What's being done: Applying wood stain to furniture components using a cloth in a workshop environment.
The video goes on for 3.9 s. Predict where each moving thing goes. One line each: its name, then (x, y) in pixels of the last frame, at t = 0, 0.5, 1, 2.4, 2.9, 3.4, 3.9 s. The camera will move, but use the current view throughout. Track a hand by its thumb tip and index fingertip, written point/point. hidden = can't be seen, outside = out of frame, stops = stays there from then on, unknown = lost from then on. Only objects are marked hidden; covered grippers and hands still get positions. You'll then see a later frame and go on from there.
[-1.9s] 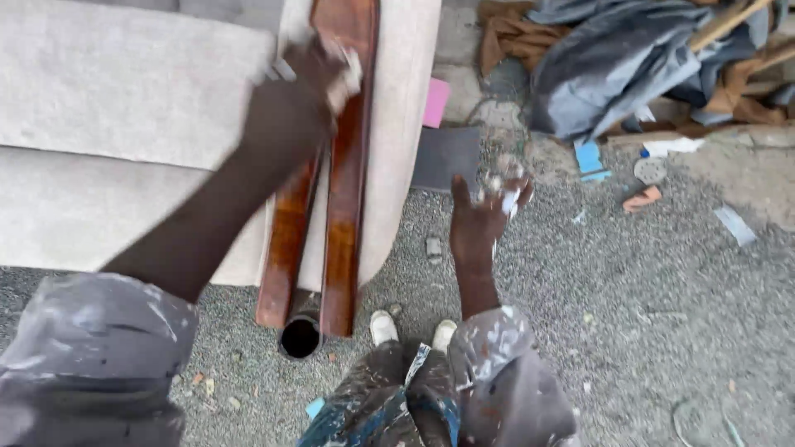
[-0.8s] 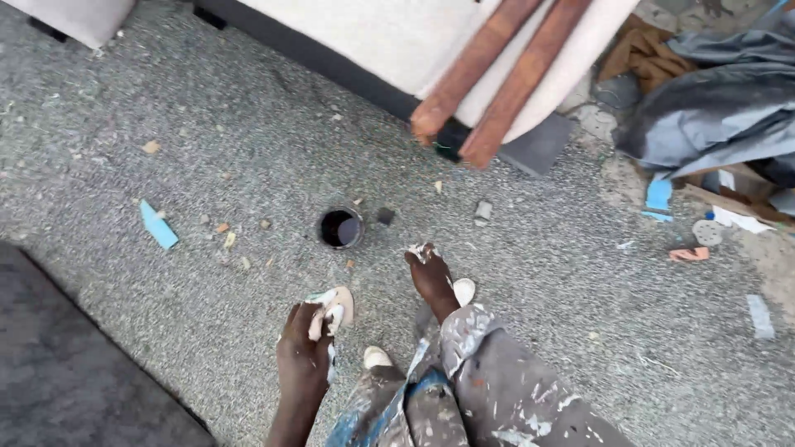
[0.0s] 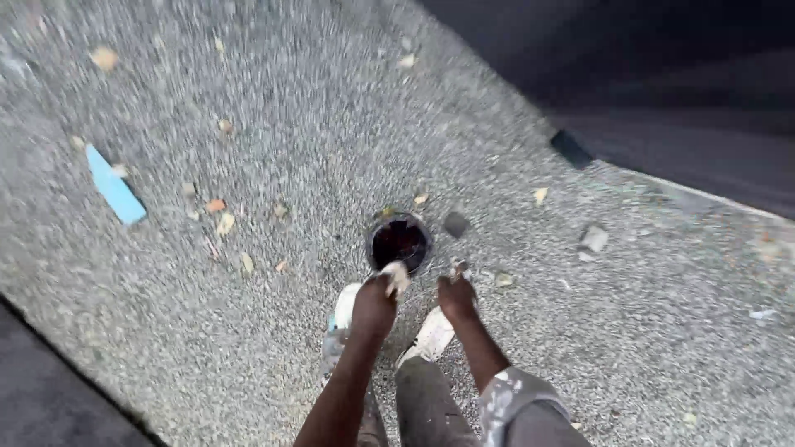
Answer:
stained white cloth pad: (395, 276) hidden hidden outside hidden outside outside
left hand: (395, 296)/(392, 283) (413, 255)/(407, 264) unknown
right hand: (433, 281)/(445, 285) (457, 269)/(458, 270) (608, 431)/(618, 398) outside outside outside outside

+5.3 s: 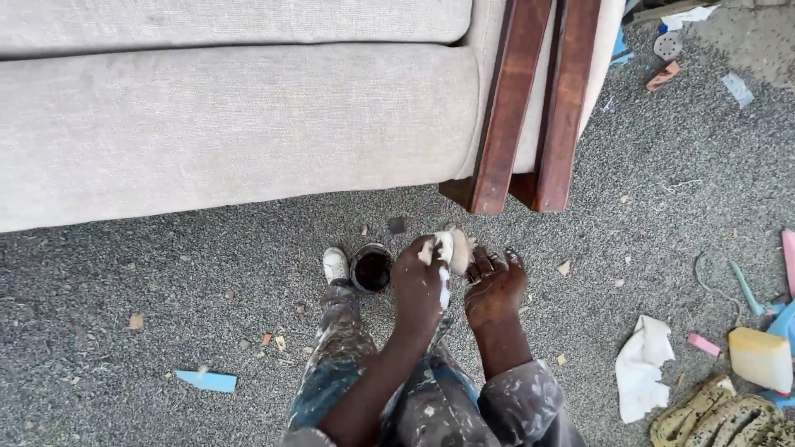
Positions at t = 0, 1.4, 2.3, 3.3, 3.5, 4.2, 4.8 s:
stained white cloth pad: (452, 252) outside outside outside outside outside outside
left hand: (444, 251)/(435, 234) outside outside outside outside outside outside
right hand: (510, 248)/(490, 249) (536, 248)/(503, 229) (519, 234)/(511, 228) (523, 226)/(505, 215) (527, 225)/(508, 213) (527, 229)/(508, 225) (531, 244)/(513, 231)

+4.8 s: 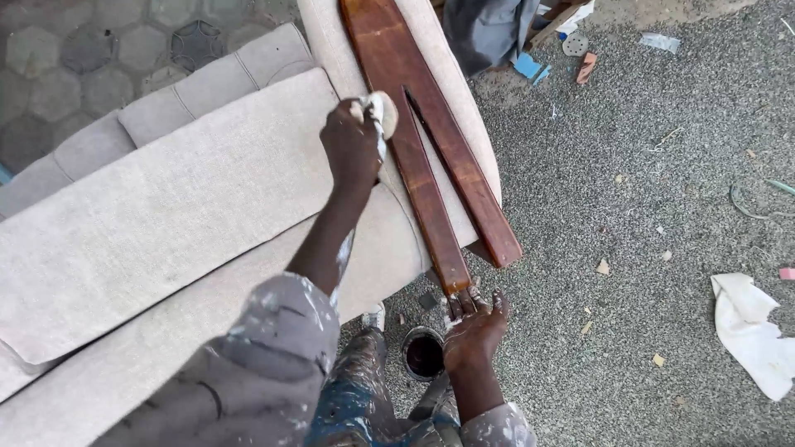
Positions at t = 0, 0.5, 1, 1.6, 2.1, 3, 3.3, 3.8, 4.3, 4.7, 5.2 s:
stained white cloth pad: (381, 115) (462, 319) (412, 423) outside outside (517, 182) (513, 230) (483, 189) (538, 396) outside outside
left hand: (366, 115)/(358, 107) (449, 340)/(456, 313) outside/(387, 427) outside outside (517, 189)/(515, 174) (514, 240)/(507, 233) (497, 208)/(485, 199) (550, 411)/(516, 401) outside outside
right hand: (502, 303)/(488, 294) (534, 304)/(507, 303) (481, 334)/(461, 337) outside/(499, 444) (557, 338)/(534, 330) (623, 205)/(591, 216) (600, 200)/(569, 217) (628, 206)/(605, 226) (583, 261)/(562, 257) (558, 347)/(539, 340) (530, 397)/(513, 383)

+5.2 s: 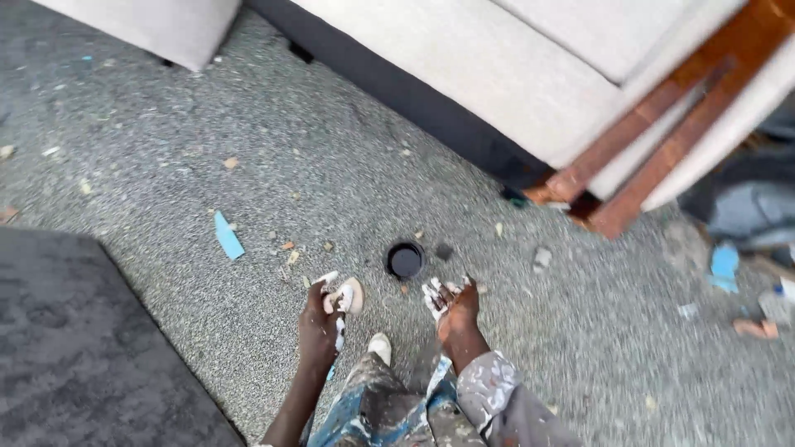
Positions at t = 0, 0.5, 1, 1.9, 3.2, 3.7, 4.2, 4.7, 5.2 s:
stained white cloth pad: (348, 296) (350, 306) (394, 257) (411, 249) (535, 238) (529, 228) (531, 190) (567, 173) (572, 237)
left hand: (341, 305)/(331, 282) (343, 319)/(332, 299) (395, 263)/(392, 259) (396, 255)/(400, 246) (512, 241)/(521, 232) (528, 230)/(526, 223) (526, 192)/(523, 177) (558, 198)/(564, 178) (576, 245)/(579, 230)
right hand: (476, 284)/(470, 277) (428, 233)/(422, 236) (420, 238)/(423, 245) (473, 266)/(477, 264) (598, 282)/(590, 276) (657, 300)/(644, 290) (657, 295)/(635, 297) (673, 328)/(654, 315) (653, 275)/(635, 271)

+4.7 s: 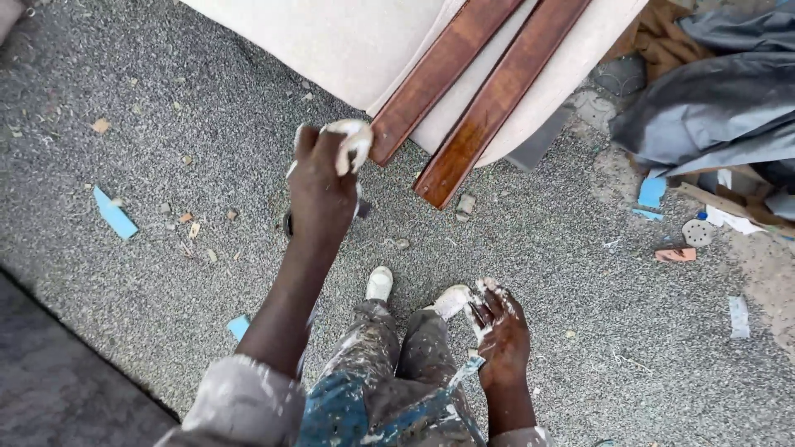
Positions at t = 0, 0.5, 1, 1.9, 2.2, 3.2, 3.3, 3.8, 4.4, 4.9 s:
stained white cloth pad: (353, 142) (372, 226) (463, 206) (461, 200) (494, 245) outside outside outside (590, 40) (546, 101)
left hand: (347, 176)/(349, 149) (378, 235)/(382, 215) (469, 238)/(465, 222) (465, 226)/(459, 199) (501, 260)/(497, 252) unknown
right hand: (514, 312)/(504, 295) (498, 253)/(485, 246) (561, 269)/(541, 263) (621, 246)/(591, 249) (675, 191)/(616, 195) outside outside outside/(778, 23) outside/(768, 21) (785, 38)/(721, 33)

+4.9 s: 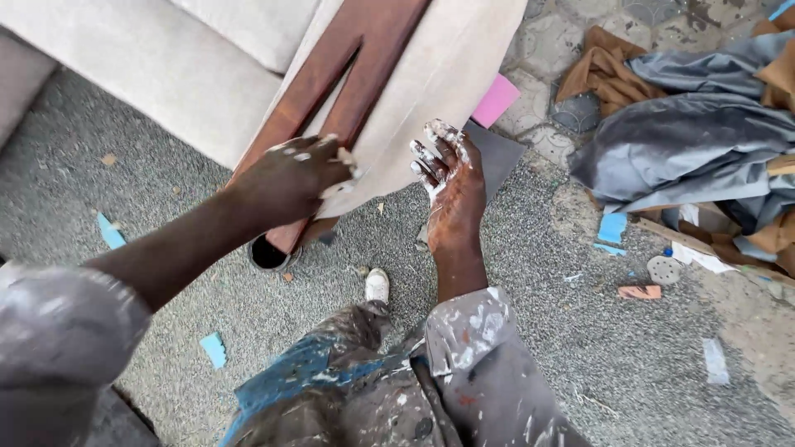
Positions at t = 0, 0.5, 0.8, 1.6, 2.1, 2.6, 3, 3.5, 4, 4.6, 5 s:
stained white cloth pad: (344, 174) (280, 252) (255, 282) (179, 339) (144, 343) (160, 263) (261, 256) (244, 261) (224, 267) (286, 47) outside
left hand: (327, 204)/(344, 181) (262, 279)/(274, 254) (255, 294)/(261, 273) (178, 356)/(162, 336) (133, 361)/(134, 339) (152, 268)/(154, 255) (260, 265)/(261, 261) (282, 258)/(285, 263) (204, 266)/(212, 252) (266, 36)/outside outside
right hand: (469, 140)/(456, 126) (337, 164)/(351, 158) (293, 176)/(296, 167) (179, 264)/(191, 258) (199, 309)/(235, 294) (233, 274)/(228, 262) (250, 254)/(267, 263) (290, 289)/(294, 293) (280, 298)/(292, 295) (361, 222)/(394, 205) (449, 81)/(472, 48)

